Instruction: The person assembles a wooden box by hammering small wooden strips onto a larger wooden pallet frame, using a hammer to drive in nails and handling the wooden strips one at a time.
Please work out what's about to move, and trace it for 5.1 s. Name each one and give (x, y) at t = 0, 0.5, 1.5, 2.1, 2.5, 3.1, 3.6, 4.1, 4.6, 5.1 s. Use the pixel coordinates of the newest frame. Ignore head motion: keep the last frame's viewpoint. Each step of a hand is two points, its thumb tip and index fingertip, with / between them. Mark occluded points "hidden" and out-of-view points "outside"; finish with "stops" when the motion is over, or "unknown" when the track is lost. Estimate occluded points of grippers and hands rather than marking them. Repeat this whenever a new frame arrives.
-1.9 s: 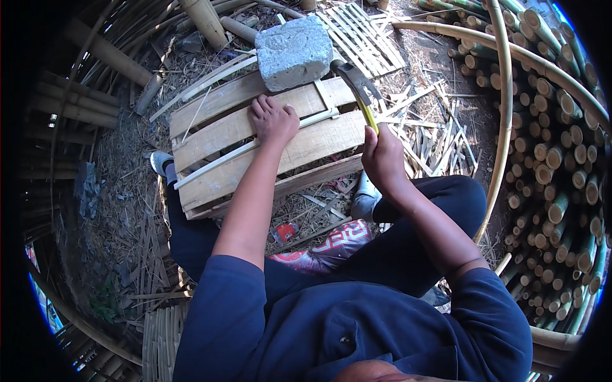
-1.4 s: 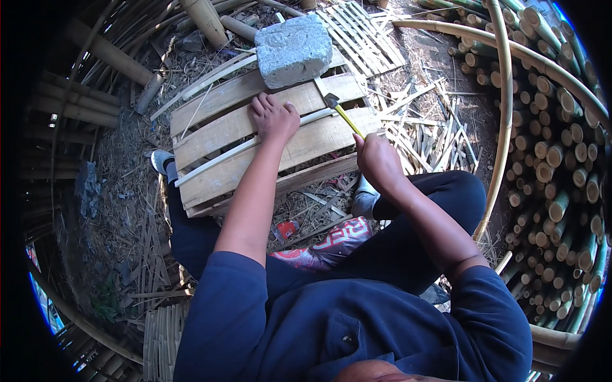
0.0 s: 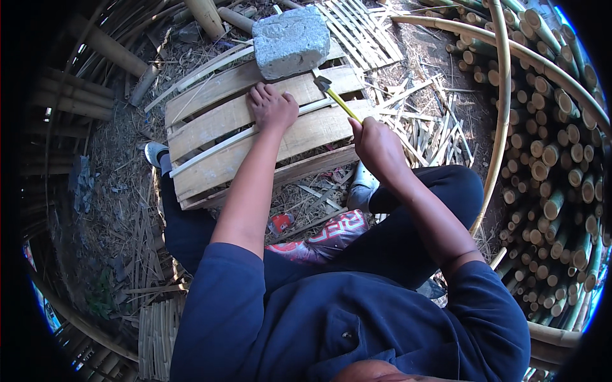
claw hammer with yellow and black handle: (343, 105) (346, 113) (352, 109) (350, 100) (353, 104) (349, 101) (347, 96) (351, 110) (346, 100) (353, 93)

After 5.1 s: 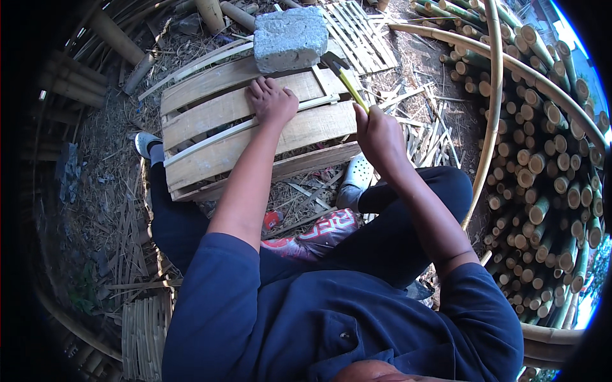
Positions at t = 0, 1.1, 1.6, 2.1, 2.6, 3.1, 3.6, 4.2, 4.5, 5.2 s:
claw hammer with yellow and black handle: (354, 93) (340, 101) (347, 108) (343, 89) (345, 111) (344, 91) (351, 106) (345, 108) stops
right hand: (354, 112)/(367, 128) (347, 118)/(362, 134) (354, 119)/(367, 138) (349, 110)/(365, 128) (350, 121)/(366, 137) (349, 108)/(363, 127) (354, 119)/(369, 137) (351, 115)/(366, 136) (351, 117)/(366, 134) (352, 123)/(366, 142)

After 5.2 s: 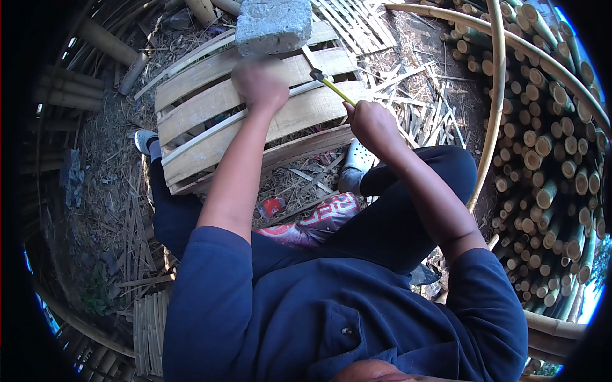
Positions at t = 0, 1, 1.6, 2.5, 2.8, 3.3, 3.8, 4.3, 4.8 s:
claw hammer with yellow and black handle: (338, 92) (381, 56) (364, 73) (373, 115) stops
long thin bamboo strip: (239, 117) (253, 101) (259, 80) (280, 100) (298, 125) (290, 136) (285, 138) (284, 168) (277, 186)
left hand: (275, 78)/(257, 69) (292, 87)/(290, 81) (279, 68)/(281, 63) (286, 99)/(286, 92) (296, 130)/(293, 124) (284, 148)/(278, 147) (282, 148)/(269, 152) (285, 158)/(269, 173) (289, 192)/(268, 188)
right hand: (346, 105)/(362, 123) (384, 68)/(394, 96) (367, 84)/(379, 108) (338, 72)/(320, 57) (345, 99)/(315, 64) (319, 124)/(293, 91) (308, 127)/(306, 106) (364, 217)/(318, 169) (397, 249)/(316, 220)

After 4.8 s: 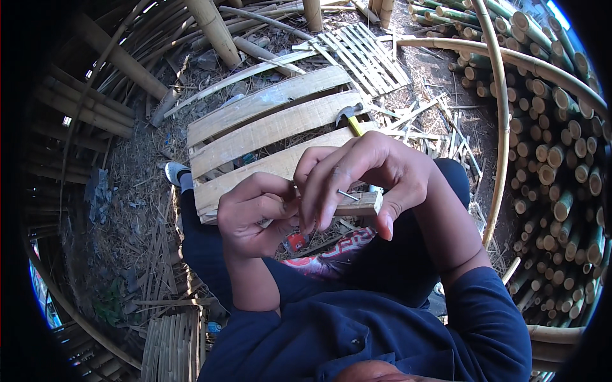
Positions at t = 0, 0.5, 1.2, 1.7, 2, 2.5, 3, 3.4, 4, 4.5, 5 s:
claw hammer with yellow and black handle: (356, 128) (356, 128) (356, 128) (356, 128) (356, 128) (356, 128) (356, 128) (356, 128) (365, 132) (343, 129) (338, 144)
long thin bamboo strip: (296, 207) (284, 173) (295, 183) (297, 176) (296, 175) (291, 182) (289, 181) (251, 154) (253, 166) stops
left hand: (307, 215)/(290, 212) (291, 180)/(283, 170) (293, 190)/(285, 179) (293, 183)/(286, 171) (294, 181)/(287, 167) (292, 182)/(287, 166) (294, 184)/(287, 167) (293, 132)/(291, 123) (298, 146)/(293, 140) (298, 145)/(292, 143) (283, 130)/(270, 111)
right hand: (392, 254)/(325, 231) (357, 132)/(284, 147) (350, 144)/(296, 141) (369, 93)/(299, 134) (364, 95)/(307, 137) (370, 109)/(325, 141) (375, 115)/(330, 149) (361, 110)/(376, 123) (377, 153)/(384, 156) (355, 146)/(369, 159) (357, 158)/(372, 167)

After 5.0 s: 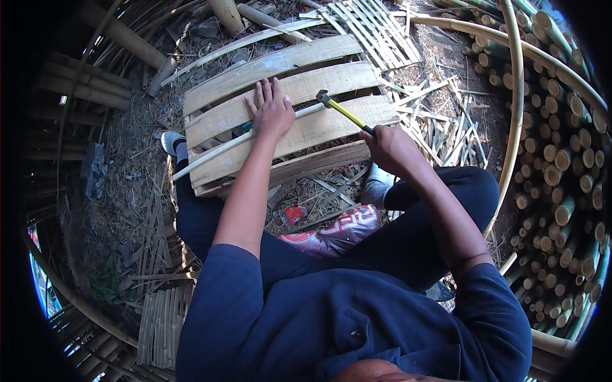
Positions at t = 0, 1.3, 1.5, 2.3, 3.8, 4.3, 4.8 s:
claw hammer with yellow and black handle: (350, 117) (358, 91) (358, 88) (328, 88) (323, 94) (330, 100) (365, 63)
long thin bamboo strip: (249, 137) (248, 142) (248, 138) (244, 134) (245, 134) (246, 132) (244, 125)
left hand: (285, 98)/(272, 78) (301, 116)/(300, 108) (301, 112)/(301, 106) (272, 90)/(257, 76) (273, 90)/(260, 75) (276, 89)/(264, 75) (292, 96)/(288, 88)
right hand: (365, 132)/(379, 144) (368, 107)/(385, 127) (367, 107)/(383, 127) (339, 102)/(354, 115) (336, 111)/(352, 123) (342, 112)/(358, 124) (372, 80)/(384, 104)

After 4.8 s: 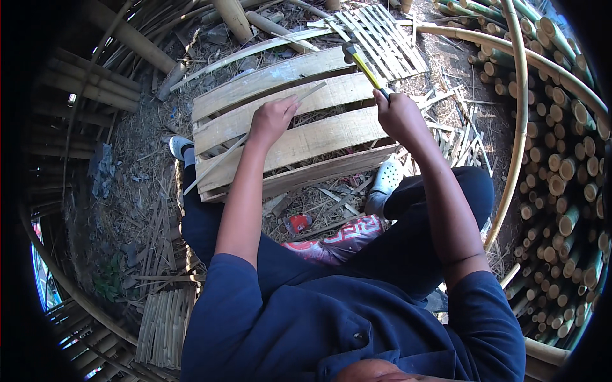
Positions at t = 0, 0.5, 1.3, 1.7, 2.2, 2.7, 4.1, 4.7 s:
claw hammer with yellow and black handle: (369, 74) (353, 103) (334, 119) stops
long thin bamboo strip: (251, 134) (253, 114) (264, 154) (272, 152) (265, 158) (263, 165) (250, 185) (237, 181)
left hand: (297, 106)/(294, 98) (289, 96)/(293, 82) (300, 147)/(310, 117) (291, 144)/(300, 122) (283, 145)/(294, 127) (284, 148)/(292, 135) (271, 171)/(283, 168) (273, 165)/(273, 161)
right hand: (375, 91)/(388, 115) (361, 117)/(375, 134) (350, 128)/(349, 82) (320, 152)/(343, 111) (304, 156)/(340, 113) (297, 146)/(359, 141) (320, 217)/(334, 158) (326, 169)/(328, 147)

